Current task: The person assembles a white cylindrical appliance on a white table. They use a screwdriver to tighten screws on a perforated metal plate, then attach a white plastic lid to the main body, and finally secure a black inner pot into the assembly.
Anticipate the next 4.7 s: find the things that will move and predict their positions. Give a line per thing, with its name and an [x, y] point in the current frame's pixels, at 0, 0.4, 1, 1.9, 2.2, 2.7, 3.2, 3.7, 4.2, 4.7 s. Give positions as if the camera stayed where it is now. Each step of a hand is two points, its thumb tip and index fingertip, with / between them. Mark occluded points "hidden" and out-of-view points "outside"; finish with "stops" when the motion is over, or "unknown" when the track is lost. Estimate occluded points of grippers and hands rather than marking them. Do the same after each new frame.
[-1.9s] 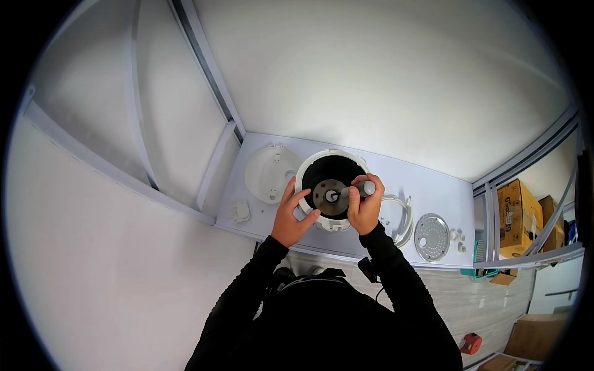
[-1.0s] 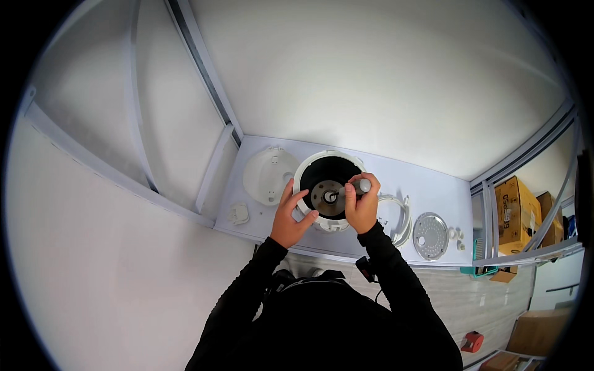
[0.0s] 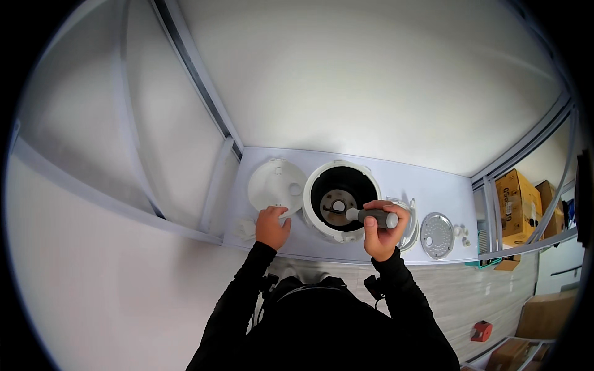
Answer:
gray electric screwdriver: [365, 216] [342, 211] [337, 213] [445, 277] [449, 292] [442, 270] [409, 228] [387, 199] [387, 214] [394, 229]
round white plastic lid: [277, 185] [278, 185] [275, 179] [374, 268] [419, 301] [416, 252] [362, 210] [347, 189] [346, 195] [353, 200]
left hand: [287, 219]/[285, 210] [286, 220]/[289, 213] [284, 209]/[287, 203] [327, 280]/[340, 278] [382, 301]/[402, 298] [377, 261]/[362, 227] [344, 233]/[306, 201] [327, 201]/[298, 173] [332, 216]/[300, 183] [331, 234]/[297, 197]
right hand: [363, 218]/[384, 206] [340, 218]/[354, 208] [334, 221]/[350, 213] [427, 276]/[456, 269] [426, 293]/[450, 270] [427, 265]/[433, 254] [395, 221]/[400, 205] [372, 195]/[385, 178] [371, 209]/[383, 190] [376, 227]/[396, 198]

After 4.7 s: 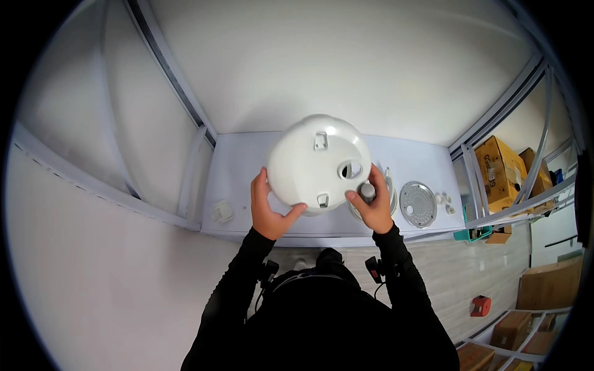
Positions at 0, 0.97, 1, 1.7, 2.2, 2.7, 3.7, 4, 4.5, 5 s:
gray electric screwdriver: [367, 193] hidden hidden hidden [367, 191] [359, 183] stops
round white plastic lid: [318, 164] [333, 230] [333, 229] [333, 216] [317, 157] [311, 159] [310, 164] stops
left hand: [303, 204]/[264, 168] [308, 215]/[312, 201] [308, 215]/[313, 201] [312, 213]/[313, 198] [317, 208]/[278, 169] [318, 204]/[266, 168] [317, 208]/[267, 167] [317, 209]/[267, 166] [315, 209]/[268, 167] [310, 208]/[267, 167]
right hand: [347, 193]/[365, 162] [354, 228]/[374, 204] [354, 228]/[374, 204] [353, 217]/[372, 191] [348, 187]/[363, 163] [342, 176]/[352, 160] stops

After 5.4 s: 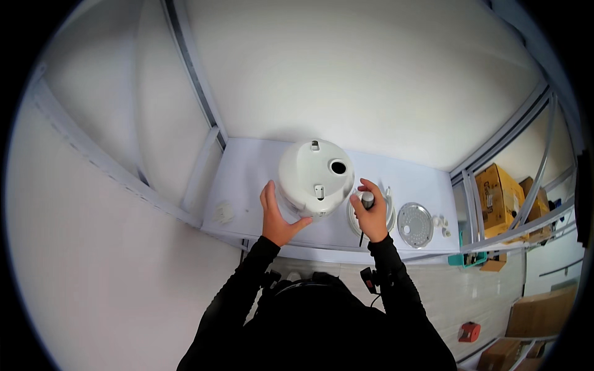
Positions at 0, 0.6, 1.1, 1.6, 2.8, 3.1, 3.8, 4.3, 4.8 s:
gray electric screwdriver: [366, 205] [381, 231] [343, 235] [301, 238] [356, 244] [352, 235] [340, 220] stops
small white plastic cover: [225, 211] [225, 211] [225, 211] [227, 211] [323, 244] [333, 239] [316, 218] stops
left hand: [307, 217]/[270, 182] [292, 239]/[285, 231] [244, 233]/[236, 222] [235, 226]/[227, 204] [327, 248]/[312, 235] [324, 242]/[319, 233] [312, 223]/[300, 213] [308, 220]/[295, 209] [314, 217]/[312, 194]
right hand: [351, 197]/[360, 181] [375, 232]/[371, 221] [338, 233]/[336, 221] [295, 238]/[296, 225] [339, 246]/[342, 234] [338, 239]/[341, 228] [324, 219]/[333, 211] stops

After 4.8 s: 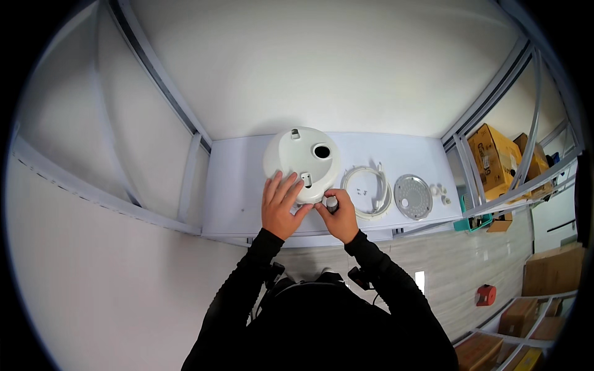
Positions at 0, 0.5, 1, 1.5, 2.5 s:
gray electric screwdriver: [332, 205] [331, 201] [330, 197] [329, 196] [330, 192]
right hand: [318, 205]/[327, 194] [320, 206]/[325, 177] [320, 204]/[321, 174] stops

